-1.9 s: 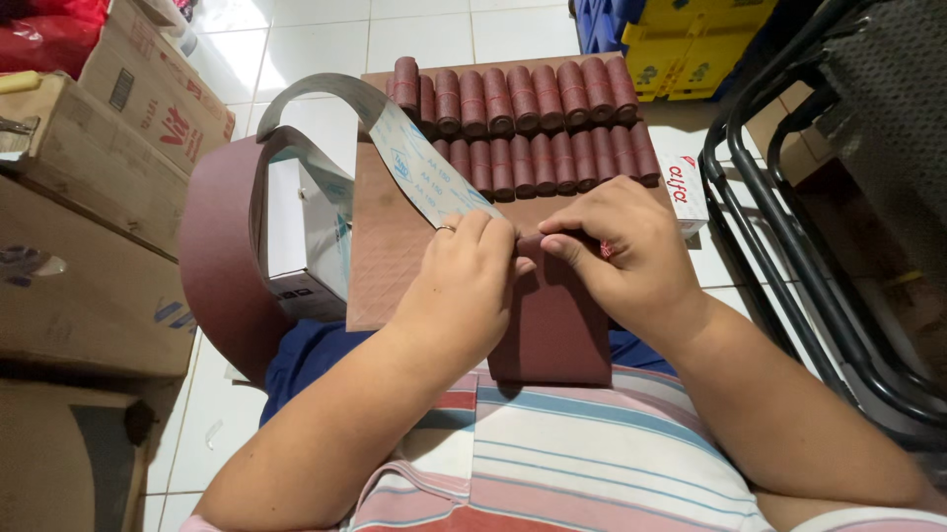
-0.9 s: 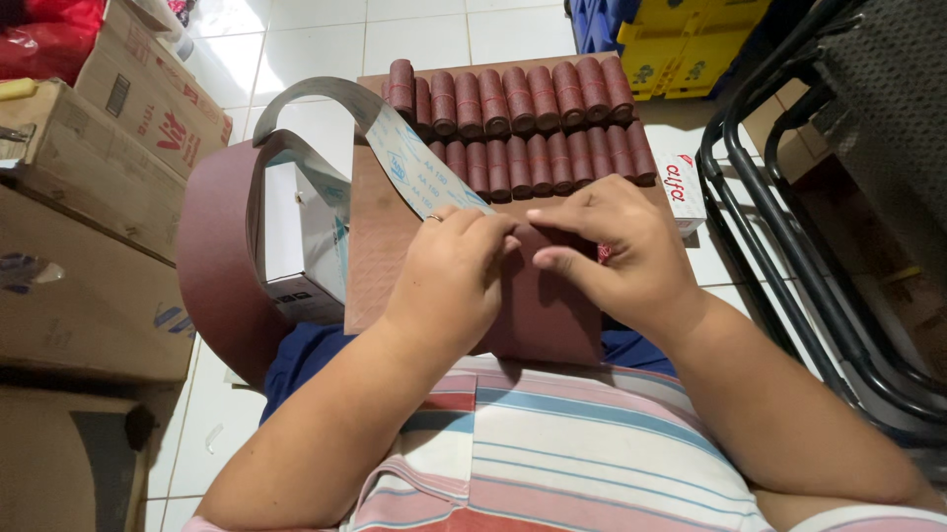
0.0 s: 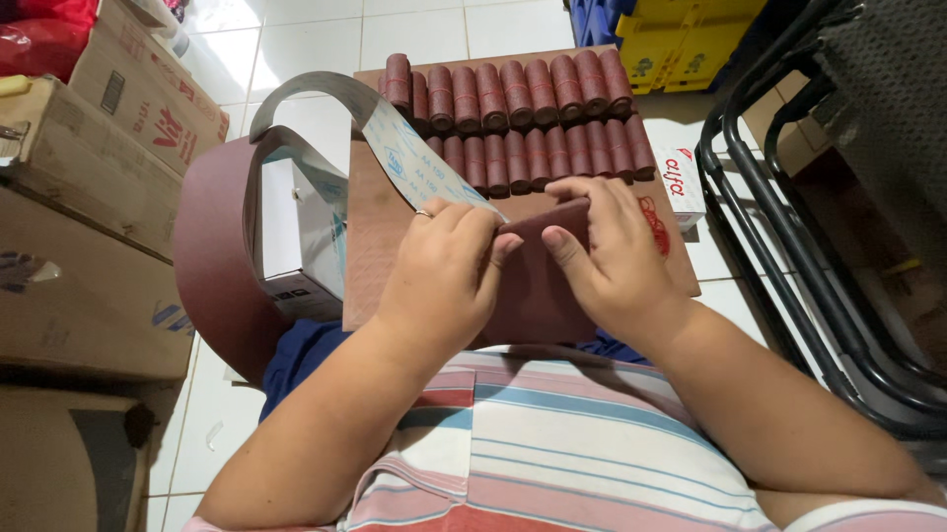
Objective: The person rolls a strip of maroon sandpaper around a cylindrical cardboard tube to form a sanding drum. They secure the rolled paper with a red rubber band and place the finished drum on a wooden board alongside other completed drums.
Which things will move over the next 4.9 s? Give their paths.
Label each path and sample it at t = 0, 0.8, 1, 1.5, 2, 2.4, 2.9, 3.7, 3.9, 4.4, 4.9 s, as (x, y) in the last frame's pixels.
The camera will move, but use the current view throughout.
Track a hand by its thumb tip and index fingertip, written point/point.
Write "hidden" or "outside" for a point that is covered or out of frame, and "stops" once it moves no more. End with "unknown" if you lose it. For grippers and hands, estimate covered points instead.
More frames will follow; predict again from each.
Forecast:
maroon sandpaper strip: (530, 236) (520, 232) (520, 229) (517, 232) (514, 244) (520, 248) (518, 244) (509, 247) (509, 244) (504, 254) (508, 258)
left hand: (514, 238)/(498, 235) (506, 236)/(491, 234) (501, 235)/(491, 233) (498, 238)/(479, 239) (511, 264)/(496, 240) (513, 251)/(493, 255) (501, 253)/(486, 245) (494, 249)/(479, 263) (499, 250)/(478, 262) (501, 262)/(478, 231) (506, 267)/(487, 253)
right hand: (544, 230)/(550, 188) (537, 229)/(585, 149) (530, 230)/(567, 197) (530, 234)/(560, 180) (523, 247)/(521, 226) (529, 239)/(527, 217) (519, 252)/(529, 221) (525, 241)/(547, 227) (523, 243)/(551, 231) (510, 270)/(513, 229) (511, 257)/(519, 249)

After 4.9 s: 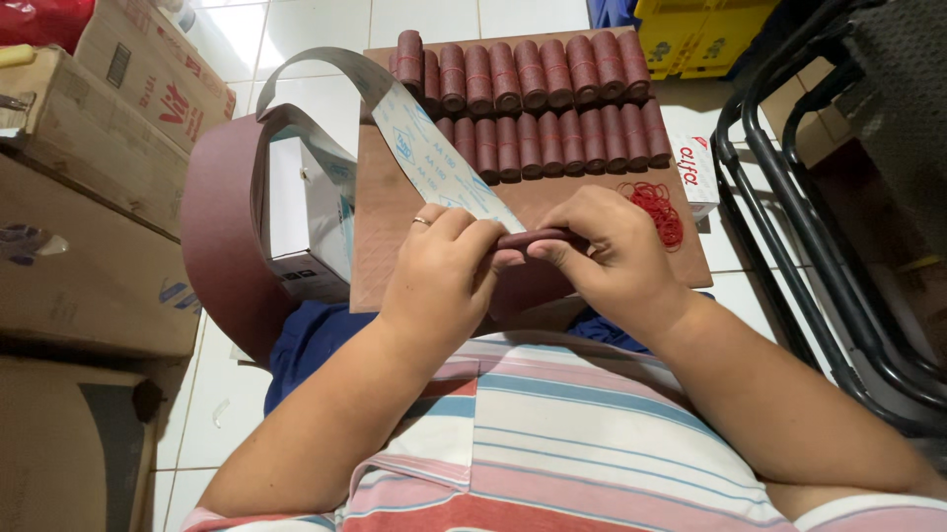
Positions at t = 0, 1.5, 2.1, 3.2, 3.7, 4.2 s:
maroon sandpaper strip: (522, 239) (516, 234) (512, 232) (505, 236) (501, 231) (497, 235)
left hand: (520, 249)/(501, 234) (506, 244)/(482, 227) (498, 238)/(475, 237) (490, 239)/(468, 221) (484, 241)/(461, 216) (480, 242)/(462, 225)
right hand: (527, 239)/(534, 231) (523, 242)/(529, 215) (521, 238)/(522, 209) (523, 232)/(536, 231) (526, 231)/(544, 182) (512, 245)/(522, 173)

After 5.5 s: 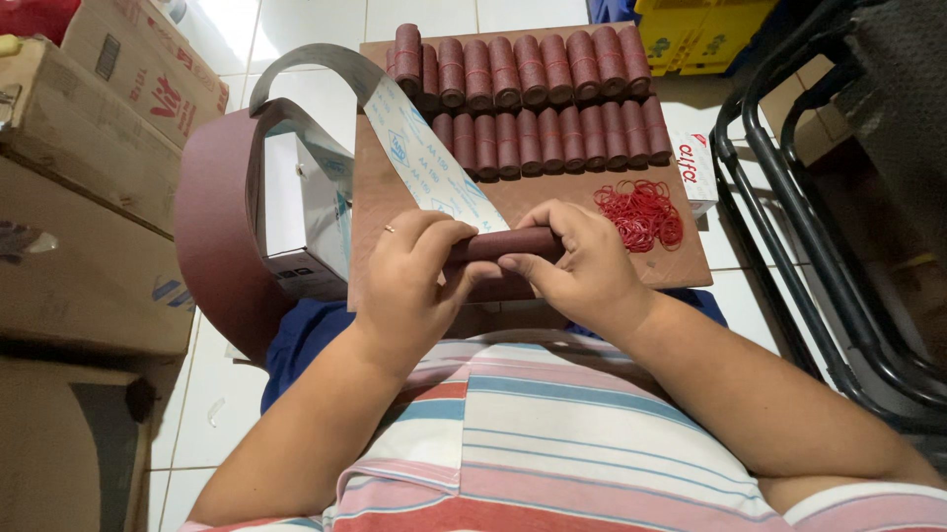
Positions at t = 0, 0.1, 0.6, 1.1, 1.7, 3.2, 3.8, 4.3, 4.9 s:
left hand: (499, 261)/(473, 230) (492, 261)/(475, 230) (494, 248)/(460, 215) (493, 252)/(451, 237) (477, 242)/(452, 236) (486, 245)/(472, 232) (469, 241)/(458, 248) (490, 266)/(481, 241) (487, 250)/(461, 215)
right hand: (504, 258)/(520, 232) (508, 256)/(525, 239) (512, 240)/(516, 230) (504, 250)/(515, 220) (508, 244)/(518, 214) (539, 201)/(542, 226) (485, 267)/(505, 221) (494, 265)/(502, 249) (503, 248)/(514, 230)

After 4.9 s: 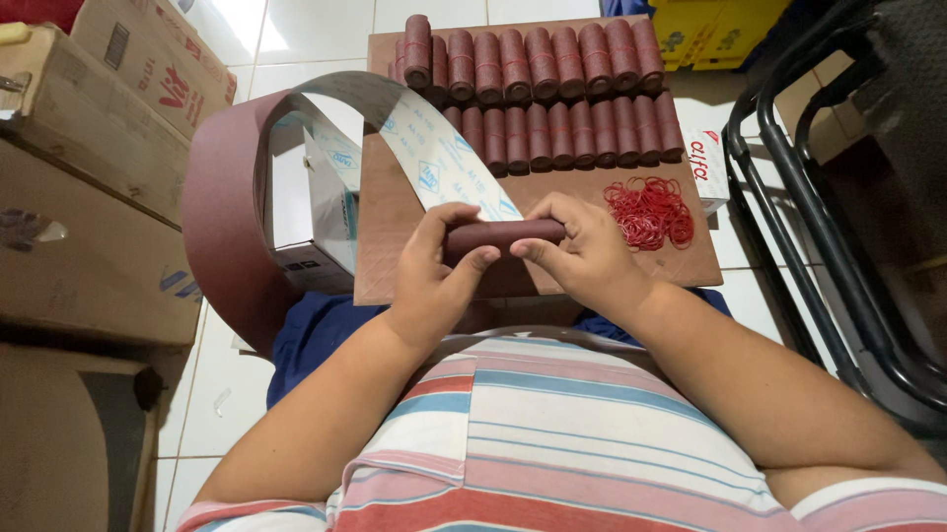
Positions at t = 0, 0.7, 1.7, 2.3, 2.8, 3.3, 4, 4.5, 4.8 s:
left hand: (496, 245)/(470, 209) (503, 242)/(471, 219) (492, 242)/(465, 223) (494, 250)/(472, 221) (488, 245)/(472, 216) (507, 253)/(497, 222) (489, 238)/(490, 225) (480, 241)/(466, 223) (487, 240)/(470, 221)
right hand: (512, 243)/(523, 226) (515, 238)/(528, 216) (521, 224)/(533, 244) (516, 237)/(538, 206) (526, 231)/(531, 211) (534, 206)/(546, 242) (536, 220)/(556, 243) (518, 234)/(546, 248) (527, 237)/(545, 224)

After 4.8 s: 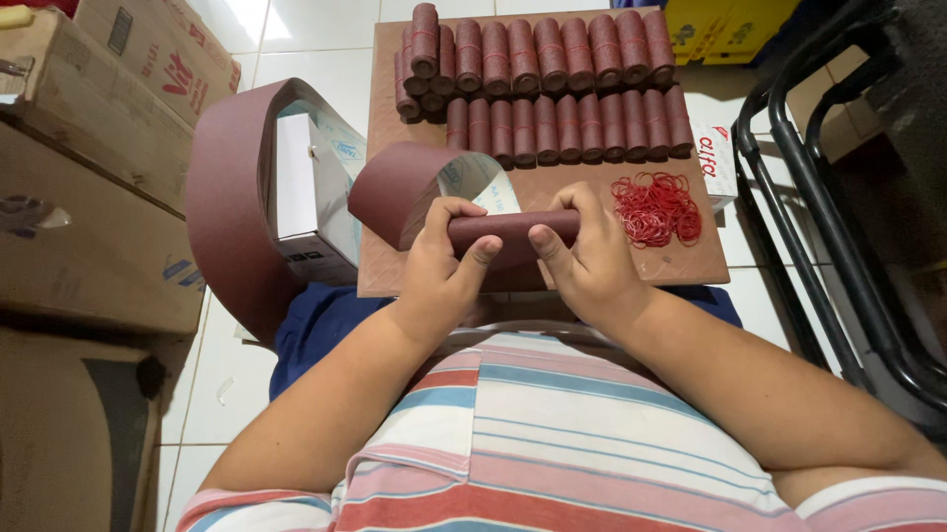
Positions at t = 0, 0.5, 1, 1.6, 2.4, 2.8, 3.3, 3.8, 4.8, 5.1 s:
left hand: (495, 233)/(477, 213) (504, 250)/(478, 207) (498, 236)/(487, 210) (498, 234)/(489, 190) (499, 245)/(475, 201) (498, 236)/(476, 210) (501, 236)/(473, 205) (503, 236)/(481, 203) (487, 220)/(483, 220) (498, 237)/(486, 190)
right hand: (535, 230)/(553, 217) (546, 217)/(552, 203) (520, 243)/(532, 209) (535, 205)/(551, 238) (538, 221)/(550, 220) (531, 219)/(543, 197) (535, 218)/(544, 192) (544, 214)/(547, 230) (530, 239)/(544, 199) (534, 227)/(549, 201)

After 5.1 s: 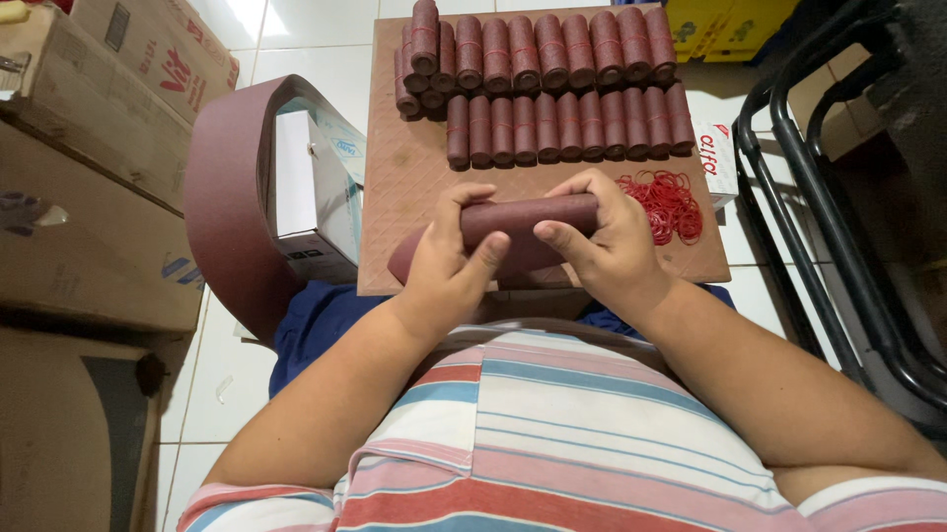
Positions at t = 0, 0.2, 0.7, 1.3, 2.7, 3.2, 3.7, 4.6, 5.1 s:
left hand: (499, 234)/(488, 187) (506, 235)/(487, 177) (492, 229)/(481, 222) (496, 227)/(490, 216) (506, 238)/(482, 181) (520, 245)/(491, 190) (505, 248)/(473, 184) (518, 243)/(485, 184) (511, 238)/(480, 204)
right hand: (536, 224)/(551, 198) (545, 209)/(554, 200) (534, 235)/(547, 196) (532, 242)/(546, 201) (545, 217)/(563, 185) (563, 199)/(569, 222) (548, 215)/(555, 195) (552, 218)/(564, 203) (536, 237)/(555, 190)

